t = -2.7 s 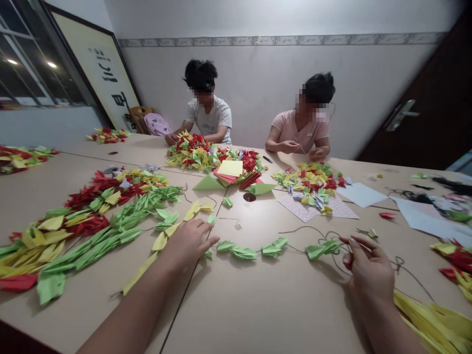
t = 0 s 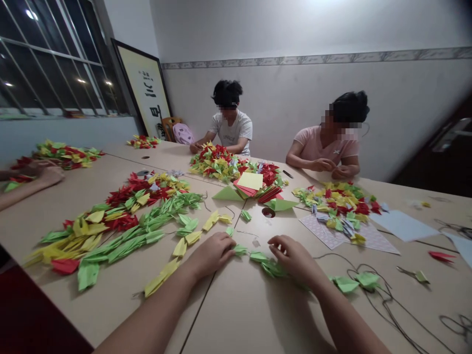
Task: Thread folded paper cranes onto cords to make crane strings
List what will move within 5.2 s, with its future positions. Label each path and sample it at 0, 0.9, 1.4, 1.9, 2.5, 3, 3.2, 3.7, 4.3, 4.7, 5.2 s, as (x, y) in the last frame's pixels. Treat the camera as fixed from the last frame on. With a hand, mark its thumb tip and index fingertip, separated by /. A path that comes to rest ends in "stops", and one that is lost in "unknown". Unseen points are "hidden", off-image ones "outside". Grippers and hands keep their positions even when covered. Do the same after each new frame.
string of green paper cranes: (284, 271) (295, 282) (297, 283) (297, 282) (286, 318) (264, 291) (265, 293) (267, 295) (266, 293) stops
loose dark cord: (365, 273) (365, 273) (371, 282) (429, 303) (422, 293) stops
left hand: (236, 251)/(237, 249) (243, 255)/(241, 251) (240, 257)/(237, 253) (240, 256)/(239, 252) (269, 247)/(269, 244) (268, 244)/(268, 244) (267, 242)/(267, 242) (264, 240)/(264, 238) (268, 241)/(267, 238) (271, 240)/(267, 244) (271, 239)/(265, 244)
right hand: (270, 249)/(267, 249) (358, 289)/(347, 280) (348, 302)/(336, 286) (355, 271)/(346, 263) (295, 247)/(293, 254) (272, 240)/(270, 244) (272, 241)/(271, 246) (273, 245)/(272, 245) (274, 242)/(277, 248) stops

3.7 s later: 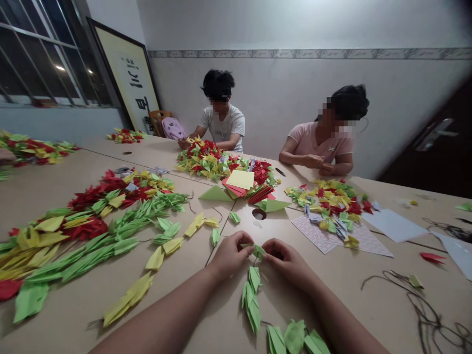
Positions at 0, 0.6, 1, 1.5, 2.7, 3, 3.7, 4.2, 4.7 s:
left hand: (253, 247)/(252, 245) (256, 250)/(256, 246) (260, 248)/(255, 253) (260, 248)/(254, 253) (259, 246)/(253, 251) (261, 244)/(255, 252) (264, 248)/(257, 255) (264, 254)/(253, 253) (261, 249)/(254, 253)
right hand: (262, 254)/(261, 253) (264, 250)/(266, 257) (265, 249)/(267, 256) (265, 250)/(269, 257) (267, 249)/(271, 257) (268, 248)/(271, 256) (264, 248)/(269, 258) (266, 252)/(268, 256) (267, 247)/(266, 247)

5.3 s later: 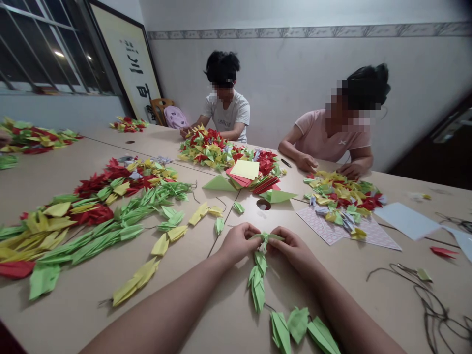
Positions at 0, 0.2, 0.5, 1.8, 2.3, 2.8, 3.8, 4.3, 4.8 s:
string of green paper cranes: (258, 296) (259, 296) (259, 297) (264, 289) (264, 283) (265, 282) (263, 281) (263, 281) (271, 300)
left hand: (263, 240)/(260, 236) (264, 239)/(259, 238) (261, 241)/(258, 239) (255, 228)/(257, 226) (259, 225)/(253, 229) (252, 225)/(250, 221) (257, 239)/(252, 234) (246, 232)/(249, 233) (248, 227)/(252, 221)
right hand: (268, 238)/(271, 242) (268, 237)/(269, 240) (269, 239)/(272, 240) (275, 235)/(274, 234) (278, 230)/(278, 236) (276, 228)/(277, 223) (265, 259)/(263, 249) (269, 244)/(267, 250) (272, 244)/(267, 243)

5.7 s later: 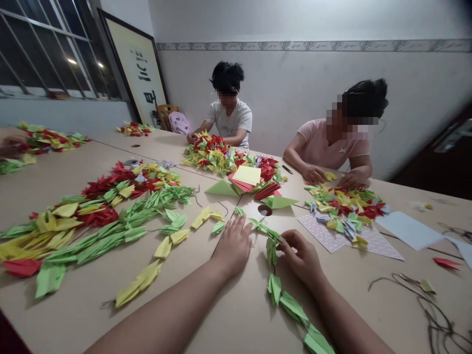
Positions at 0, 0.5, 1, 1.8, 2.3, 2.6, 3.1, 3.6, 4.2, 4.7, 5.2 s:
string of green paper cranes: (274, 289) (275, 289) (275, 296) (274, 300) stops
left hand: (250, 238)/(252, 224) (271, 252)/(267, 247) (272, 258)/(268, 264) (269, 246)/(272, 258) (274, 254)/(272, 254) (271, 251)/(271, 252) (265, 241)/(265, 249) (275, 254)/(265, 251) (263, 238)/(262, 244) (259, 239)/(253, 243) (266, 239)/(260, 243)
right hand: (280, 239)/(281, 242) (278, 244)/(275, 246) (278, 245)/(274, 249) (275, 247)/(275, 255) (276, 249)/(275, 256) (274, 249)/(275, 256) (278, 245)/(278, 248) (273, 246)/(278, 253) (277, 242)/(278, 245) (277, 240)/(279, 237) (272, 243)/(273, 250)

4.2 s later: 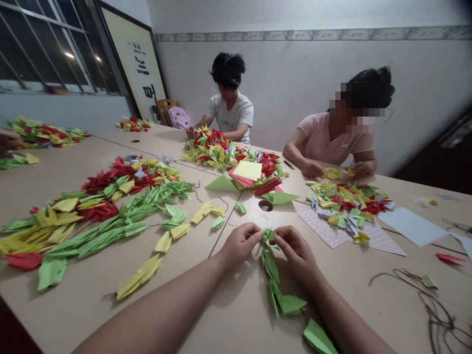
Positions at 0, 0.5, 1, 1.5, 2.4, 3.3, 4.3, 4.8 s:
left hand: (263, 233)/(262, 240) (259, 234)/(253, 238) (266, 234)/(260, 238) (265, 232)/(257, 237) (264, 230)/(256, 235) (260, 226)/(254, 233) stops
right hand: (277, 237)/(279, 240) (277, 235)/(280, 232) (272, 239)/(273, 245) (274, 236)/(276, 244) (276, 236)/(276, 243) (281, 235)/(286, 238) (267, 263)/(259, 253) (268, 254)/(265, 257)

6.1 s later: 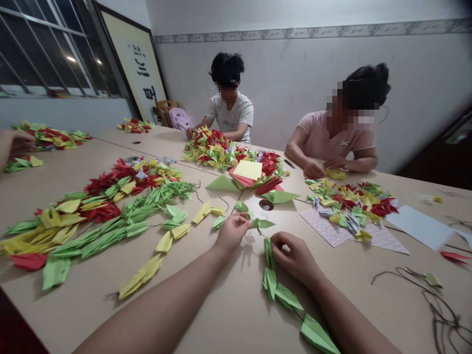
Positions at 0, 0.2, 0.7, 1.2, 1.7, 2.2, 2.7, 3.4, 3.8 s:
left hand: (252, 221)/(249, 228) (252, 221)/(249, 227) (253, 227)/(252, 229) (250, 221)/(249, 224) (253, 228)/(253, 229) (276, 264)/(265, 249) (263, 238)/(261, 245) (265, 236)/(258, 241) (267, 239)/(257, 241)
right hand: (275, 248)/(273, 251) (268, 250)/(266, 253) (275, 244)/(276, 249) (273, 247)/(278, 252) (270, 249)/(273, 254) (271, 246)/(272, 251) (270, 244)/(273, 249) (269, 240)/(271, 247) (268, 239)/(270, 247)

